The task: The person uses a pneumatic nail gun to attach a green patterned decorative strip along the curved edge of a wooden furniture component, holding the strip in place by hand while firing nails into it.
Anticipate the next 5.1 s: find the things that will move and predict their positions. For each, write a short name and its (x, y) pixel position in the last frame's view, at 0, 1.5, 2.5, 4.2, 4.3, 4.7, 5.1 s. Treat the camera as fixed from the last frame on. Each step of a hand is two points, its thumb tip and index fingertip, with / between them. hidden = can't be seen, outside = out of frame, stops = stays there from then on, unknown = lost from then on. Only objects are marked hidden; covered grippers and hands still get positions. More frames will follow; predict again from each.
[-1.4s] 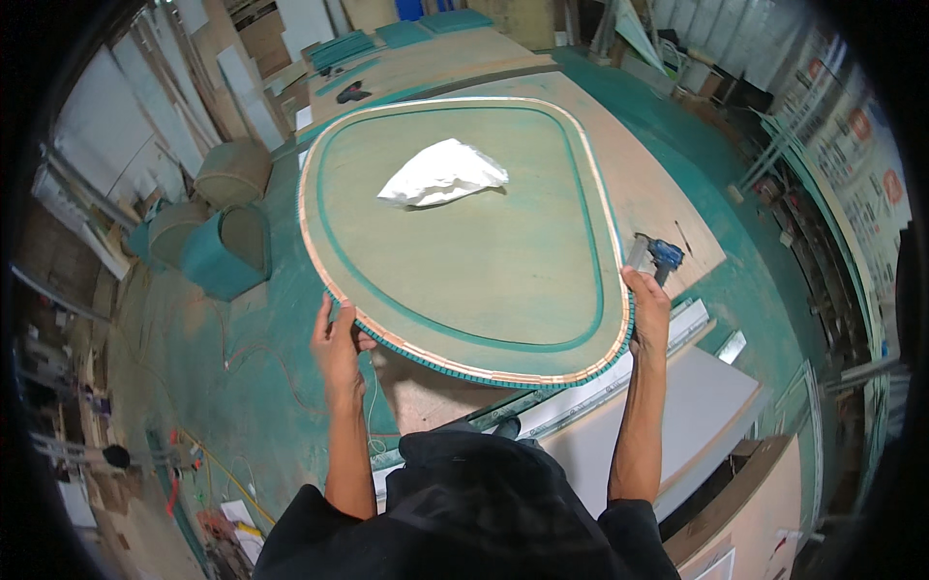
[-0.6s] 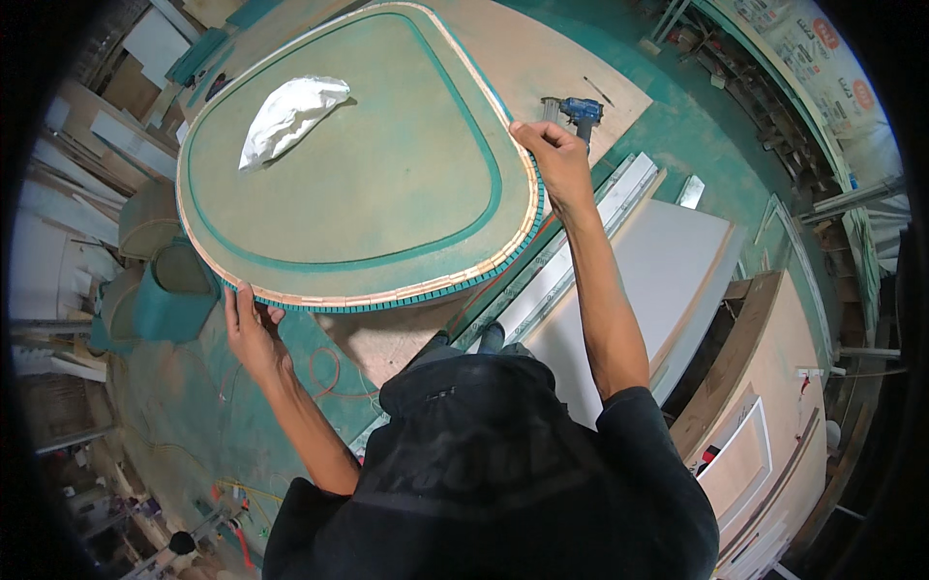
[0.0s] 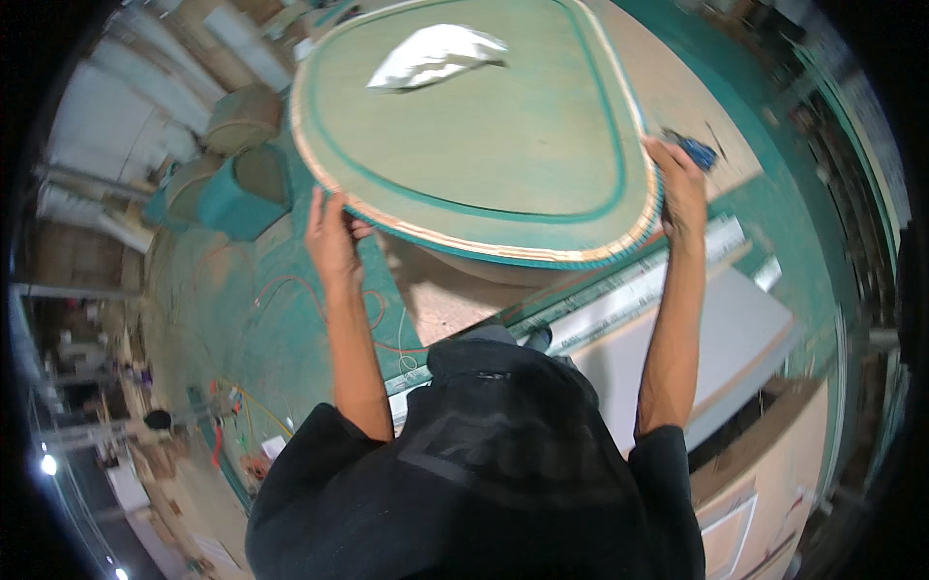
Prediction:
green ribbed flexible strip: (515, 262) (458, 225) (465, 138) (428, 134) (418, 135) (402, 128) (388, 125)
white plastic glue bag: (437, 55) (437, 55) (437, 55) (437, 55) (379, 76) (356, 59) (322, 74)
left hand: (340, 193)/(324, 186) (221, 170)/(220, 156) (311, 118)/(307, 127) (294, 126)/(291, 124) (272, 138)/(287, 121) (276, 130)/(274, 116) (290, 120)/(281, 109)
right hand: (650, 139)/(645, 144) (750, 150)/(737, 125) (528, 75)/(538, 35) (393, 100)/(363, 78) (393, 100)/(362, 86) (322, 76)/(328, 71) (289, 102)/(302, 92)

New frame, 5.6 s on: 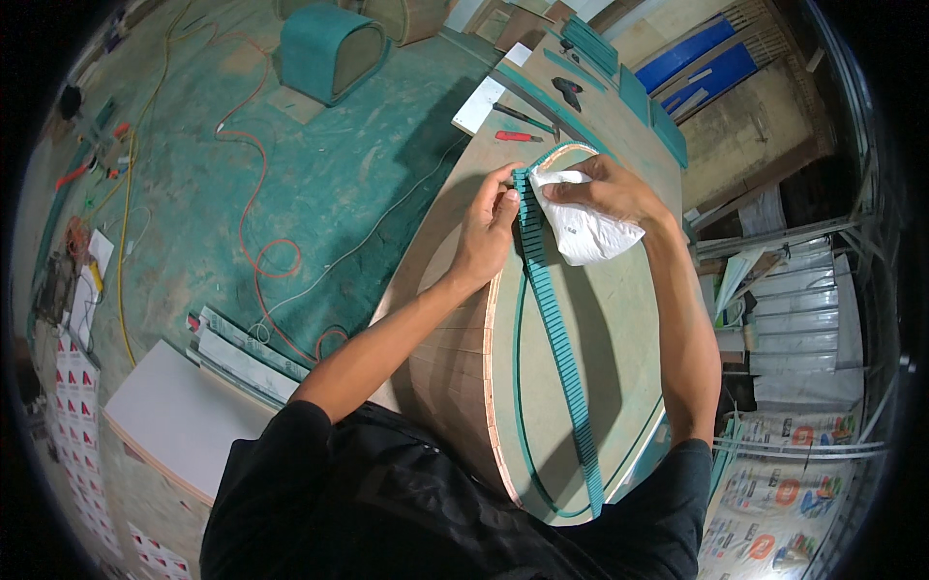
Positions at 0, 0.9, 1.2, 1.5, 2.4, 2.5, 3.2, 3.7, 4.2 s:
green ribbed flexible strip: (556, 331) (556, 337) (553, 339) (553, 338) (545, 341) (547, 341) (545, 341) (538, 343) (530, 345)
white plastic glue bag: (588, 228) (588, 275) (589, 300) (591, 325) (599, 380) (603, 380) (605, 396) (611, 446) (612, 488)
left hand: (516, 192)/(522, 168) (510, 184)/(517, 163) (507, 183)/(515, 161) (508, 182)/(515, 160) (500, 177)/(509, 158) (502, 178)/(508, 159) (502, 176)/(505, 156) (497, 170)/(501, 150) (492, 165)/(499, 143)
right hand: (549, 198)/(550, 190) (556, 247)/(566, 245) (562, 276)/(570, 274) (567, 300)/(573, 294) (575, 378)/(583, 355) (579, 373)/(584, 354) (582, 381)/(587, 369) (593, 427)/(604, 422) (601, 462)/(612, 465)

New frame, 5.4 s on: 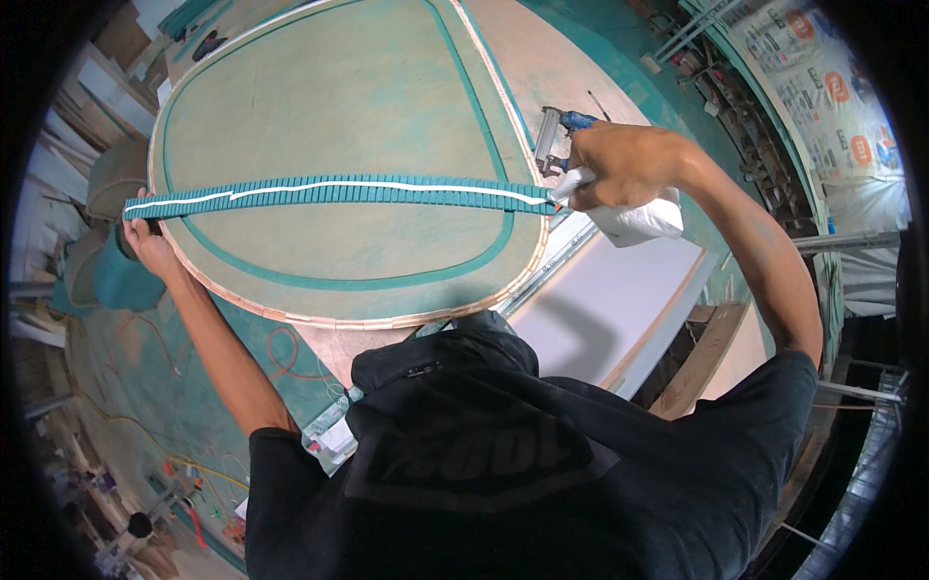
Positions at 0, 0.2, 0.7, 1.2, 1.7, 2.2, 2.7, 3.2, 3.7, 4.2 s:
green ribbed flexible strip: (331, 188) (328, 190) (330, 191) (329, 182) (328, 182) (318, 267) (416, 349) (428, 324) (428, 321) (406, 324)
white plastic glue bag: (630, 216) (628, 217) (636, 226) (403, 78) (378, 78) stops
left hand: (134, 218)/(131, 206) (134, 219)/(130, 207) (135, 216)/(133, 204) (134, 214)/(130, 199) (123, 224)/(117, 205) (98, 254)/(96, 222) (180, 345)/(183, 325) (193, 325)/(198, 313) (198, 302)/(204, 290) (201, 289)/(210, 280)
right hand: (586, 200)/(593, 192) (584, 198)/(594, 189) (591, 205)/(594, 186) (369, 54)/(366, 36) (545, 209)/(549, 144) (619, 274)/(618, 231) (656, 289)/(637, 274) (639, 262)/(620, 256) (637, 252)/(618, 249) (629, 234)/(610, 234)

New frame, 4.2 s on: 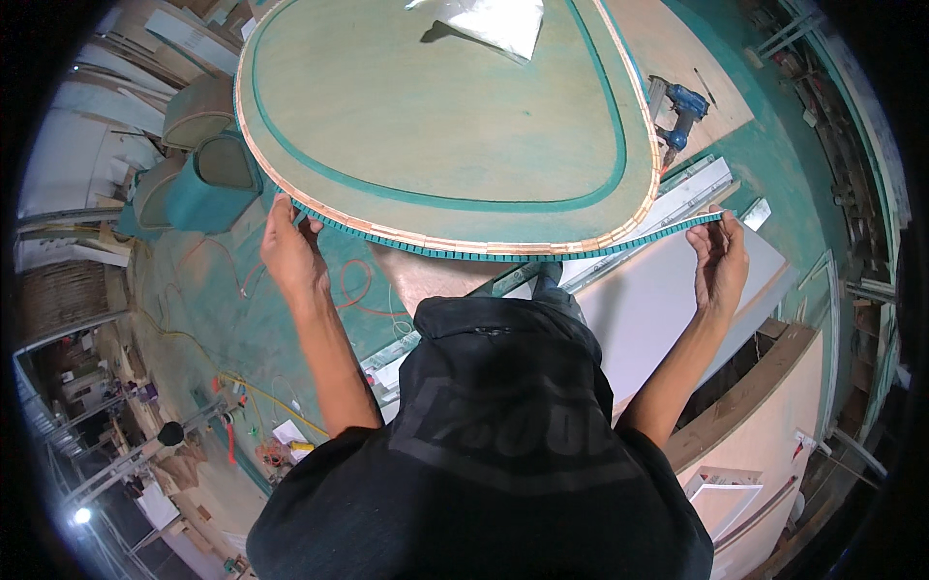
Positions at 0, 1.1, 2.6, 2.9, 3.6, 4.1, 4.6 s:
green ribbed flexible strip: (496, 257) (514, 265) (503, 279) (507, 282) (519, 285) (521, 268) (491, 262)
left hand: (280, 198)/(292, 191) (266, 197)/(276, 191) (259, 205)/(270, 202) (258, 208)/(270, 207) (263, 211)/(265, 207) (278, 198)/(277, 193) (288, 203)/(281, 197)
right hand: (730, 212)/(710, 209) (668, 134)/(653, 130) (639, 126)/(623, 124) (637, 127)/(623, 123) (641, 126)/(626, 123) (651, 127)/(638, 124) (659, 120)/(639, 115)

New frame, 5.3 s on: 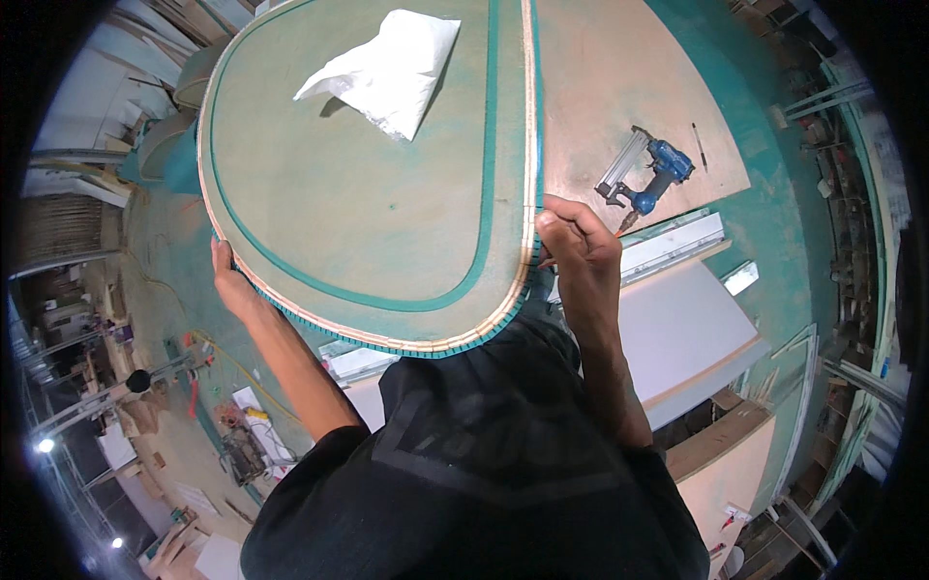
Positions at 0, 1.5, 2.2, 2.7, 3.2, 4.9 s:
green ribbed flexible strip: (392, 351) (396, 355) (412, 354) (420, 351) (421, 352) (424, 363)
left hand: (222, 243)/(218, 232) (248, 279)/(243, 268) (254, 276)/(244, 271) (254, 279)/(245, 267) (254, 279)/(246, 272) (504, 320)/(366, 318)
right hand: (545, 217)/(541, 203) (550, 215)/(547, 202) (550, 206)/(547, 197) (549, 207)/(546, 193) (544, 208)/(544, 194) (536, 226)/(533, 227)

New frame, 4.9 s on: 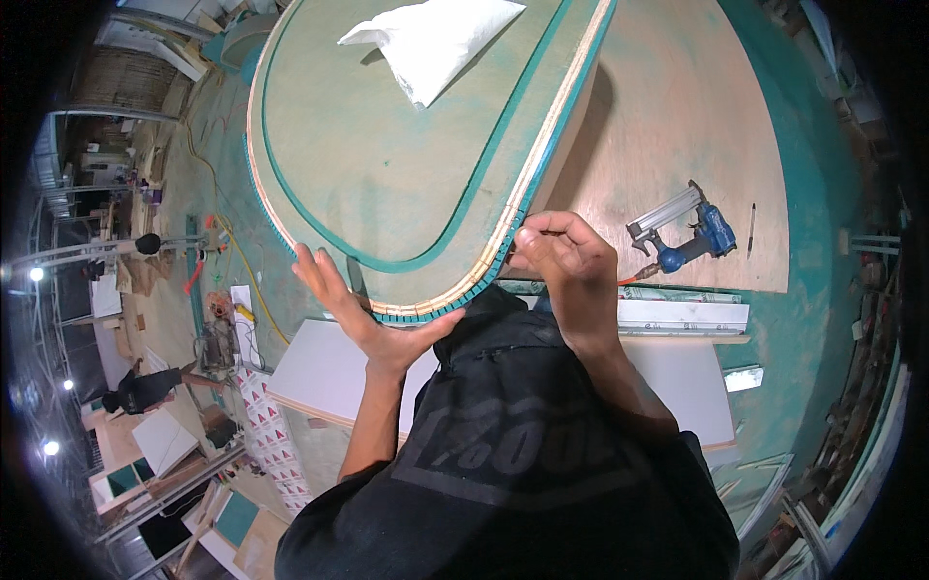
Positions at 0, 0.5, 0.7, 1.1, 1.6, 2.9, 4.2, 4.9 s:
right hand: (524, 229)/(525, 230) (496, 301)/(516, 255) (499, 291)/(518, 248) (498, 275)/(519, 241) (502, 228)/(515, 235) (510, 221)/(518, 233) (507, 261)/(517, 252) (681, 226)/(693, 248)

